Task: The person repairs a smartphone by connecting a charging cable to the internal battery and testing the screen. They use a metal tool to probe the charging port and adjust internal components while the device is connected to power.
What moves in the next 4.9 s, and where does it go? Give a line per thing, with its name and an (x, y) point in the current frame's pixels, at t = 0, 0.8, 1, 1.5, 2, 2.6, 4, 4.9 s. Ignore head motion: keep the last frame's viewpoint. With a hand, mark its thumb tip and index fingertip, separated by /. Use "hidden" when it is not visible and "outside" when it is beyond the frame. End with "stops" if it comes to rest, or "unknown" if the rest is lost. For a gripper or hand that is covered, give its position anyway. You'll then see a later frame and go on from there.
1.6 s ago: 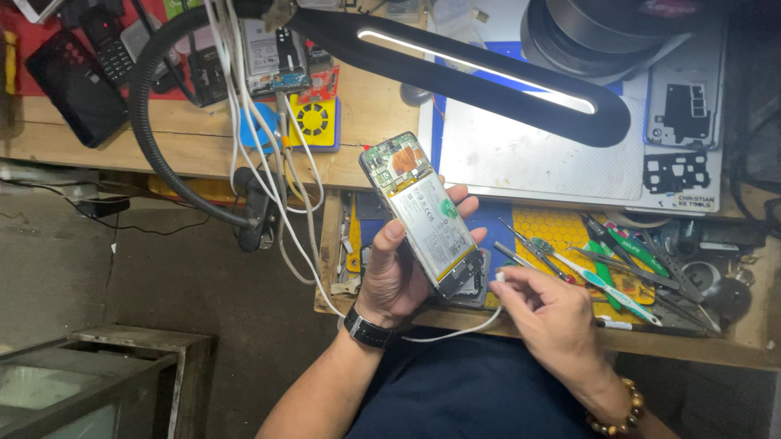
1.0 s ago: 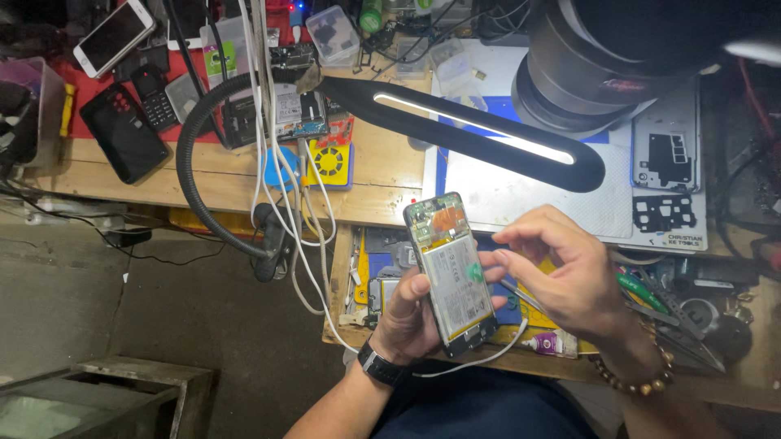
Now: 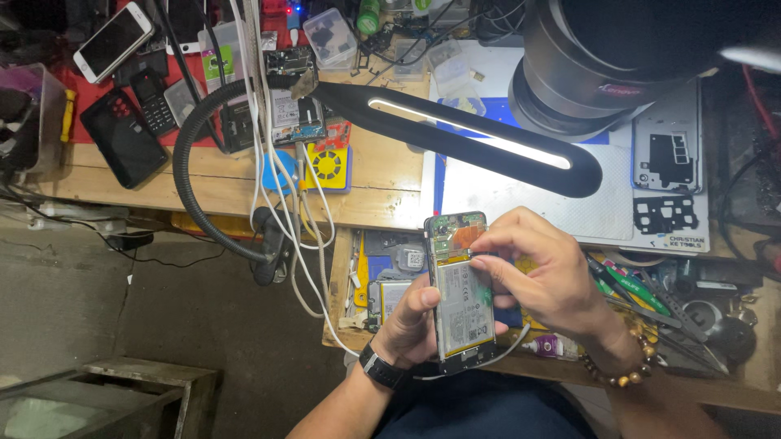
opened black smartphone: (460, 291) (457, 290) (460, 286) (459, 276) (440, 285) (466, 303) (475, 305) (475, 296)
silver phone battery with green pull tab: (464, 305) (463, 303) (466, 298) (485, 298) (585, 216) stops
left hand: (434, 290)/(491, 260) (431, 291)/(487, 257) (439, 294)/(481, 254) (445, 297)/(473, 252) (408, 285)/(467, 249) (435, 293)/(489, 283) (449, 292)/(496, 283) (438, 274)/(497, 282)
right hand: (479, 267)/(473, 252) (487, 291)/(500, 271) (486, 297)/(500, 285) (522, 290)/(527, 286) (615, 207)/(629, 204) (473, 276)/(471, 261) (484, 274)/(484, 264) (505, 273)/(513, 227)

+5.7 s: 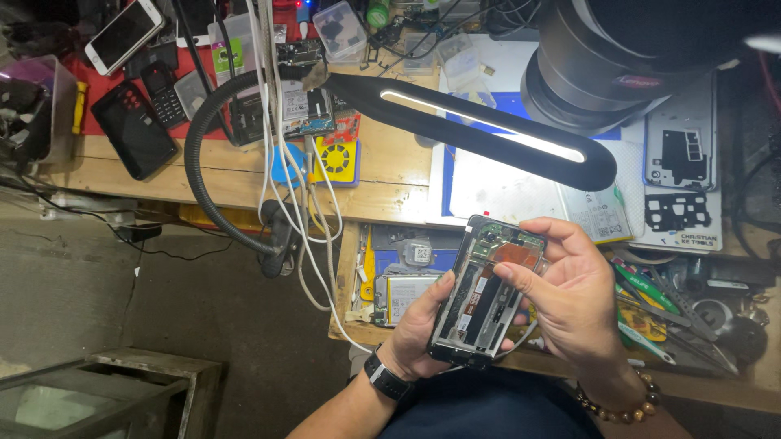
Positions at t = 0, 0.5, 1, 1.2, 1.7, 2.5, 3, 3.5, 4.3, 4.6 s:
opened black smartphone: (487, 290) (489, 291) (493, 294) (494, 295) (494, 295) (493, 299) (493, 300) (471, 283) (480, 272) (480, 270)
silver phone battery with green pull tab: (598, 210) (598, 210) (598, 210) (598, 210) (598, 210) (598, 210) (598, 210) (595, 216) (586, 239) (516, 282)
left hand: (446, 268)/(507, 272) (452, 270)/(508, 270) (460, 278)/(507, 265) (461, 282)/(506, 268) (455, 280)/(511, 276) (462, 287)/(508, 273) (463, 287)/(506, 268) (433, 265)/(492, 260) (449, 255)/(502, 250) (453, 256)/(505, 253)
right hand: (507, 268)/(522, 224) (511, 266)/(523, 226) (512, 270)/(517, 230) (512, 273)/(518, 231) (513, 274)/(517, 235) (511, 280)/(513, 247) (509, 276)/(513, 239) (605, 212)/(637, 196) (614, 244)/(621, 227) (543, 286)/(548, 273)

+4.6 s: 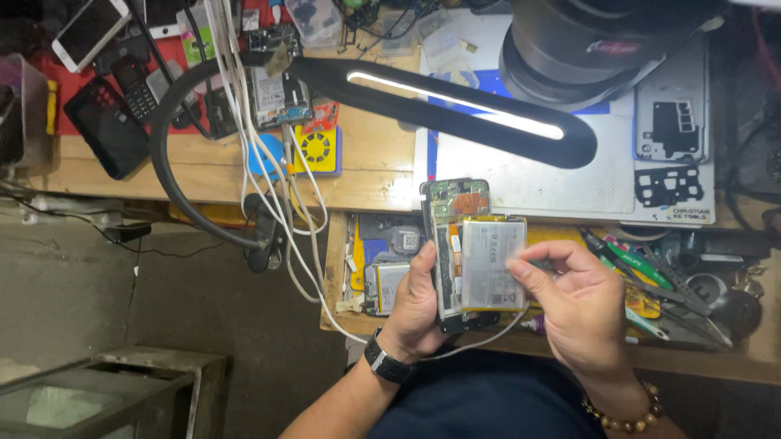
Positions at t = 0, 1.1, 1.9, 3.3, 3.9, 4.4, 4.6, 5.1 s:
opened black smartphone: (456, 254) (459, 254) (459, 255) (478, 270) (480, 275) (481, 280) (476, 277) (489, 272)
silver phone battery with green pull tab: (493, 263) (484, 264) (463, 273) (474, 291) (477, 295) (477, 302) (473, 297) (482, 292)
left hand: (427, 240)/(482, 235) (427, 241)/(482, 235) (417, 248)/(487, 236) (444, 270)/(499, 252) (444, 269)/(501, 254) (447, 276)/(494, 246) (445, 272)/(488, 241) (465, 272)/(494, 237)
right hand: (519, 266)/(524, 253) (512, 267)/(519, 252) (489, 272)/(496, 248) (505, 249)/(502, 226) (505, 251)/(505, 234) (511, 256)/(509, 235) (510, 255)/(507, 227) (478, 266)/(519, 203)

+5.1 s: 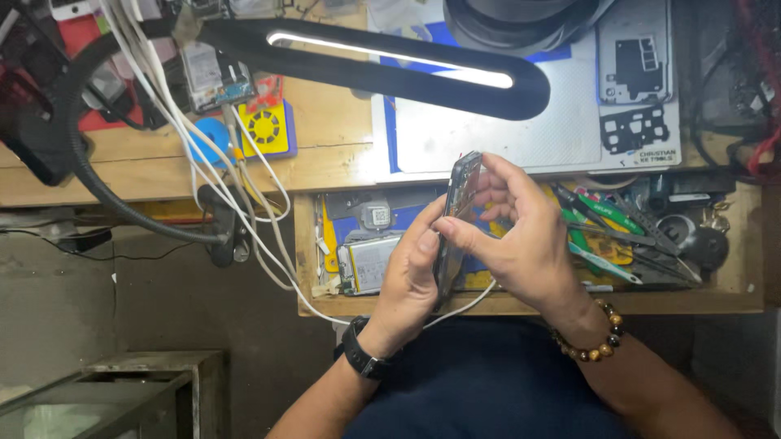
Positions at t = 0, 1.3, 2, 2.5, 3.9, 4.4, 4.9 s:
opened black smartphone: (455, 232) (374, 227) (378, 228) (365, 223) (386, 192) (380, 186) (360, 200)
silver phone battery with green pull tab: (450, 252) (390, 235) (389, 237) (383, 230) hidden hidden hidden
white charging cable: (460, 311) (459, 335) (459, 357) (450, 359) (417, 346) (384, 360) (362, 365)
left hand: (428, 235)/(459, 196) (366, 223)/(389, 191) (343, 214)/(388, 201) (363, 221)/(368, 180) (388, 202)/(370, 172) (313, 176)/(384, 147) (290, 190)/(376, 177)
right hand: (444, 227)/(480, 158) (494, 273)/(507, 269) (455, 294)/(462, 279) (455, 280)/(461, 269) (432, 240)/(434, 204) (426, 235)/(419, 207) (402, 253)/(397, 220)

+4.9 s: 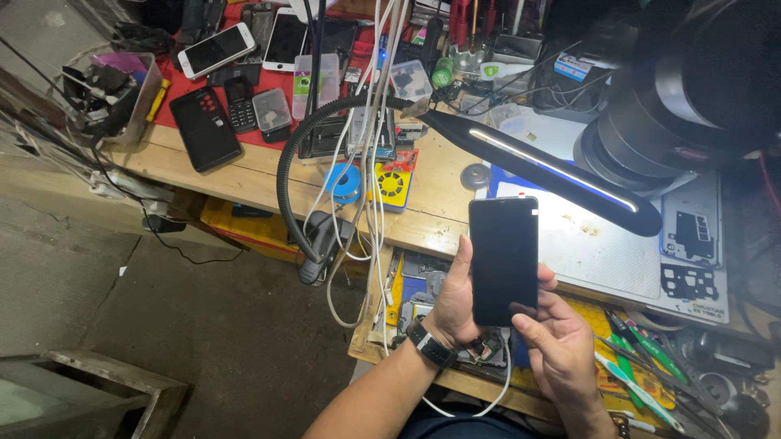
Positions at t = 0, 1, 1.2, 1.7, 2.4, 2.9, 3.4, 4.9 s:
opened black smartphone: (504, 261) (485, 267) (485, 267) (487, 264) (491, 259) stops
white charging cable: (476, 412) (453, 425) (456, 426) (459, 422) (470, 417) (464, 417) (461, 410) (468, 412)
left hand: (457, 233)/(535, 246) (438, 240)/(510, 250) (438, 239)/(511, 249) (442, 235)/(514, 246) (446, 233)/(520, 245) stops
right hand: (522, 320)/(520, 290) (524, 314)/(503, 293) (525, 315)/(504, 293) (531, 313)/(507, 294) (553, 318)/(526, 302) (502, 355)/(510, 351) (493, 337)/(504, 339) (493, 334)/(504, 338)

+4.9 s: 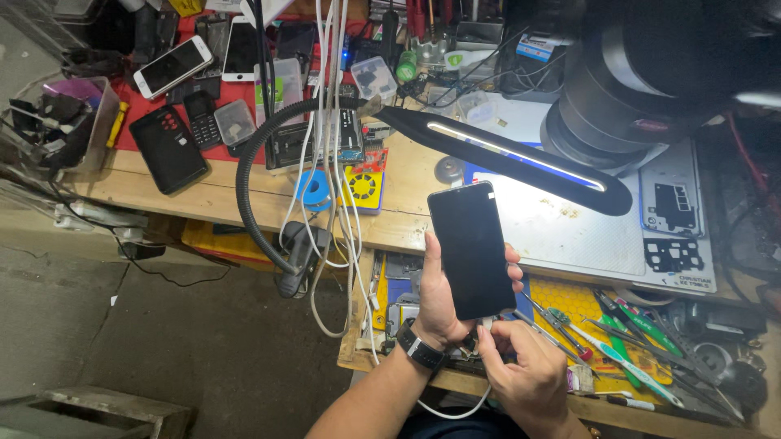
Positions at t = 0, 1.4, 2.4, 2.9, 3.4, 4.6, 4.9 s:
opened black smartphone: (471, 251) hidden (473, 252) (474, 253) (476, 253) (497, 270) (491, 270)
white charging cable: (461, 416) (461, 417) (459, 416) (460, 416) (463, 415) (525, 426) (520, 425)
right hand: (480, 332)/(492, 334) (479, 331)/(491, 335) (487, 331)/(497, 334) (486, 332)/(497, 334) (490, 335)/(501, 337) (557, 277)/(542, 284) (549, 277)/(536, 282)

